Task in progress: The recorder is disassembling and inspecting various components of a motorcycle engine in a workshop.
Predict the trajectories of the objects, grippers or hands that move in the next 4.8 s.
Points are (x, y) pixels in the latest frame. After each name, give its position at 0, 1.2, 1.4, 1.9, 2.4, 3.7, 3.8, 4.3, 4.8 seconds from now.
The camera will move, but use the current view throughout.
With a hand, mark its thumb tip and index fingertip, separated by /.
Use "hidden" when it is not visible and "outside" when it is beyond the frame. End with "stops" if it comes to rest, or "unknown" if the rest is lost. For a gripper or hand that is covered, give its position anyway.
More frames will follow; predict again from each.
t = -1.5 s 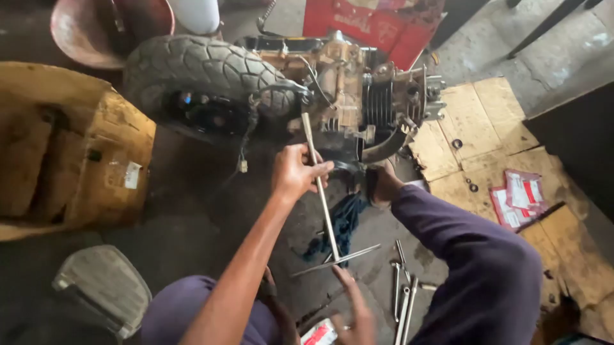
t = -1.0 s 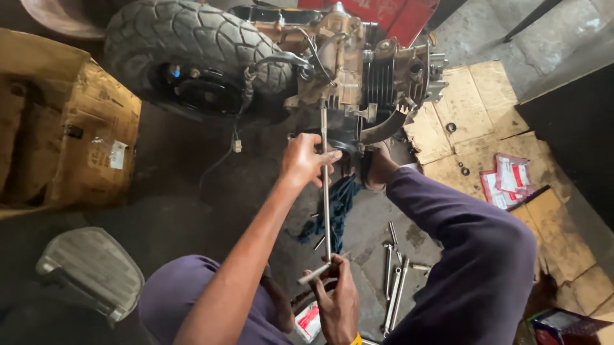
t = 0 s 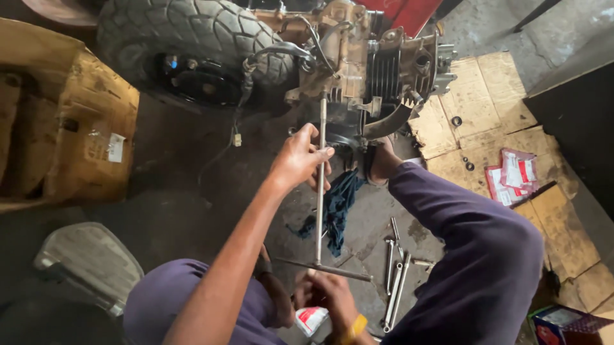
long T-handle socket wrench: (320, 190) (303, 207) (295, 221) (305, 210) (314, 201) (320, 197) (317, 196) (314, 204) (313, 198)
left hand: (332, 148)/(321, 142) (310, 136)/(314, 148) (295, 191)/(288, 162) (312, 164)/(300, 133) (319, 200)/(318, 197) (328, 205)/(323, 205) (326, 208)/(321, 205) (321, 214)/(316, 210) (316, 212)/(311, 204)
right hand: (314, 271)/(302, 283) (281, 255)/(289, 233) (285, 271)/(287, 257) (278, 251)/(276, 242) (321, 237)/(300, 244) (330, 260)/(324, 281) (335, 259)/(322, 277) (381, 137)/(367, 147) (380, 129)/(365, 143)

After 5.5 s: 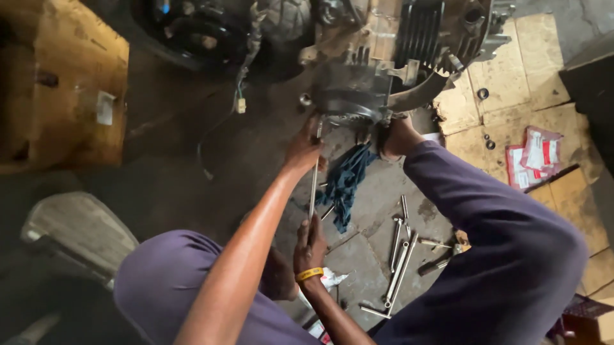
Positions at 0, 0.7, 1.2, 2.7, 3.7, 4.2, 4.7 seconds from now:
long T-handle socket wrench: (315, 180) (306, 202) (304, 219) (340, 170) (330, 208) (325, 204) (322, 194)
left hand: (323, 143)/(318, 115) (321, 134)/(321, 127) (322, 132)/(321, 122) (351, 90)/(362, 104) (354, 89)/(355, 113) (329, 142)/(323, 122) (332, 132)/(331, 115)
right hand: (389, 102)/(380, 115) (389, 105)/(376, 113) (394, 110)/(379, 117) (395, 99)/(382, 106) (394, 100)/(381, 109) (378, 140)/(376, 139) (394, 120)/(392, 129)

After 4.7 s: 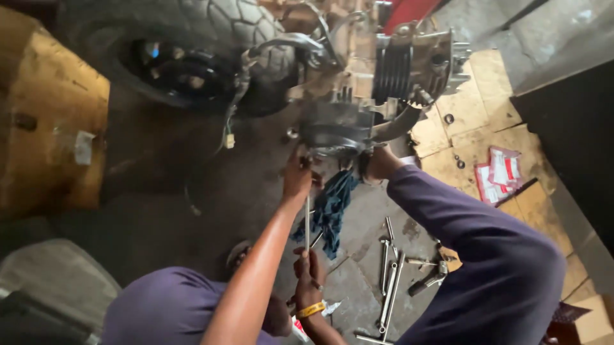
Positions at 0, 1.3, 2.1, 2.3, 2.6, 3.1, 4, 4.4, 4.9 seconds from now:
long T-handle socket wrench: (307, 218) (300, 243) (246, 223) (232, 218) stops
small screwdriver: (418, 262) (418, 262) (418, 262) (418, 262) (418, 262) (420, 259) (355, 199) (349, 194) (350, 186)
left hand: (312, 160)/(310, 144) (305, 166)/(307, 167) (302, 192)/(302, 181) (290, 209)/(292, 197) (266, 225)/(268, 210) (306, 205)/(300, 186) (347, 178)/(353, 179) (345, 175)/(351, 174) (348, 178)/(354, 179)
right hand: (370, 142)/(368, 150) (372, 129)/(362, 137) outside (447, 343)/(444, 333) (393, 334)/(391, 329) (396, 254)/(408, 251) (344, 204)/(347, 190) (341, 201)/(341, 193) (347, 191)/(337, 194)

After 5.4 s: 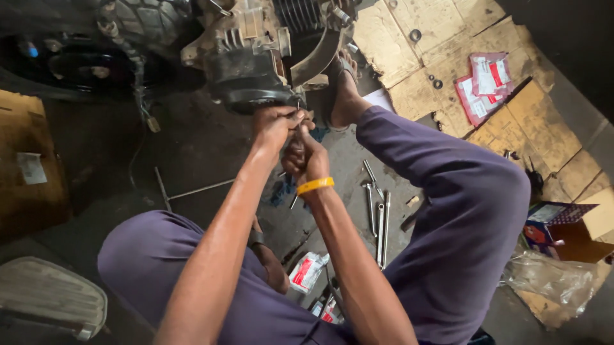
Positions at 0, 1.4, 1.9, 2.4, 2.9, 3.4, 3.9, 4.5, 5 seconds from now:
small screwdriver: (299, 125) (300, 124) (298, 133) (301, 127) (290, 118) (289, 117) (285, 114) (281, 115) (288, 122)
left hand: (303, 114)/(310, 116) (303, 109)/(309, 119) (303, 110)/(307, 113) (295, 93)/(290, 100) (290, 98)/(297, 61) (289, 96)/(293, 62) (285, 99)/(293, 68) (287, 95)/(295, 72) (281, 93)/(286, 58)
right hand: (306, 127)/(301, 142) (308, 128)/(300, 136) (308, 130)/(298, 139) (311, 130)/(301, 142) (297, 130)/(288, 143) (292, 130)/(287, 133) (293, 123)/(292, 138) (289, 123)/(282, 128) (290, 121)/(280, 126)

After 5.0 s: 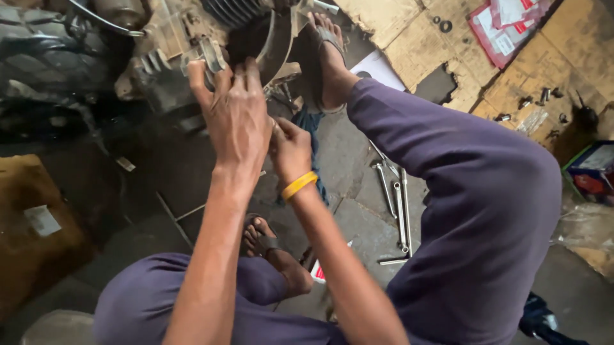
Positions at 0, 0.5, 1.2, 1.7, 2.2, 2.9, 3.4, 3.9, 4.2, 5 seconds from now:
left hand: (251, 98)/(246, 58) (252, 103)/(253, 65) (251, 98)/(254, 64) (251, 97)/(252, 67) (249, 97)/(251, 64) (273, 72)/(274, 36) (264, 70)/(268, 38) (269, 71)/(275, 40) (268, 75)/(278, 42) (178, 89)/(181, 74)
right hand: (274, 122)/(265, 129) (279, 124)/(274, 125) (273, 131)/(266, 130) (275, 131)/(275, 113) (279, 125)/(266, 118) (276, 137)/(275, 122) (279, 123)/(267, 117) (275, 122)/(270, 115) (277, 119)/(267, 115) (318, 54)/(310, 45)

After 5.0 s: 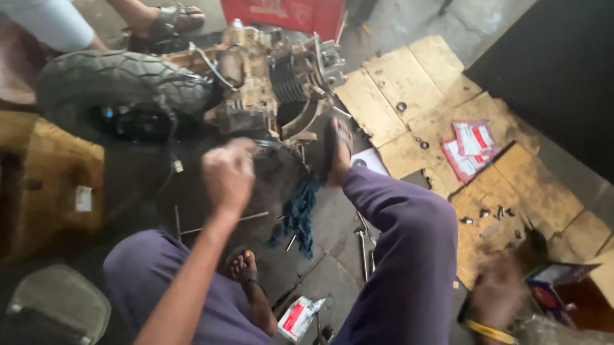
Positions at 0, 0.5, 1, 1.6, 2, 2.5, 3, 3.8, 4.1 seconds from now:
scooter engine with rear wheel: (235, 91) (229, 116) (229, 123) (221, 140) (228, 133) (270, 114) (270, 114) (247, 145) (257, 130)
dark blue rag: (298, 216) (298, 216) (298, 216) (298, 216) (303, 266) (361, 197) (356, 227) (312, 242) (339, 259)
left hand: (242, 158)/(247, 149) (122, 110)/(95, 133) (119, 114)/(66, 127) (94, 111)/(60, 125) (112, 118)/(88, 123) (287, 172)/(279, 152) (333, 250)/(329, 238) (332, 255)/(330, 243) (350, 288)/(353, 283)
right hand: (338, 155)/(333, 148) (354, 188)/(349, 169) (299, 192)/(298, 182) (302, 216)/(303, 214) (318, 259)/(313, 252) (394, 170)/(385, 177) (360, 190)/(358, 188) (303, 205)/(302, 198) (305, 205)/(304, 198)

